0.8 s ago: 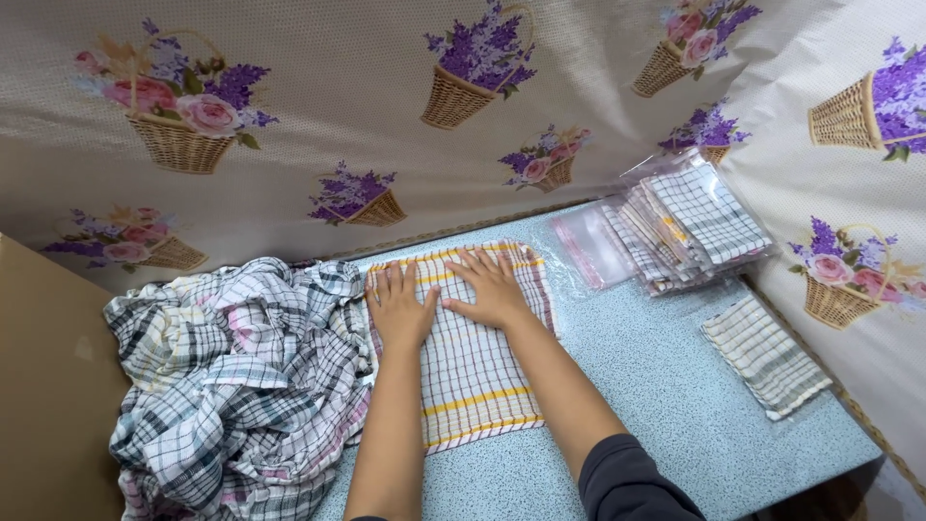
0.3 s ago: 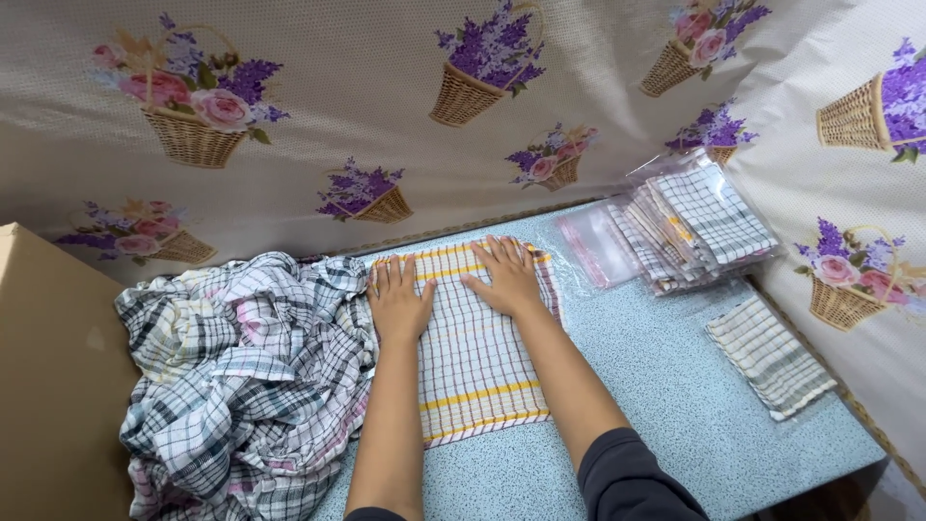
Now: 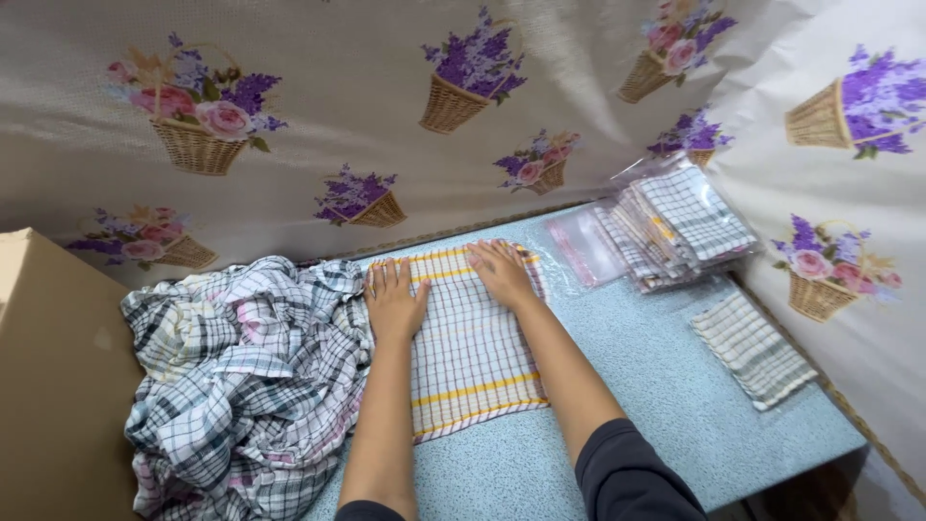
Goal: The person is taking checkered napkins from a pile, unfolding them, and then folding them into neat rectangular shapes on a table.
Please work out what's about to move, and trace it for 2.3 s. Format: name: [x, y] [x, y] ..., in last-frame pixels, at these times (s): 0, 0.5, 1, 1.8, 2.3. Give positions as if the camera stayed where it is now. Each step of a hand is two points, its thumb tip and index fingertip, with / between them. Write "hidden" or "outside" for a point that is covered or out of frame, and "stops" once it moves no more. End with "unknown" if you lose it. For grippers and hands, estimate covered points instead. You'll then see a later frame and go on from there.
white checkered napkin with yellow stripes: [463, 340] [463, 340] [461, 344] [478, 367] [483, 352]
left hand: [429, 278]/[406, 263] [440, 348]/[433, 333] [392, 449]/[395, 441] [412, 348]/[409, 339] [408, 339]/[404, 336]
right hand: [468, 254]/[465, 245] [495, 310]/[491, 304] [539, 386]/[535, 385] [516, 320]/[515, 317] [541, 296]/[539, 289]

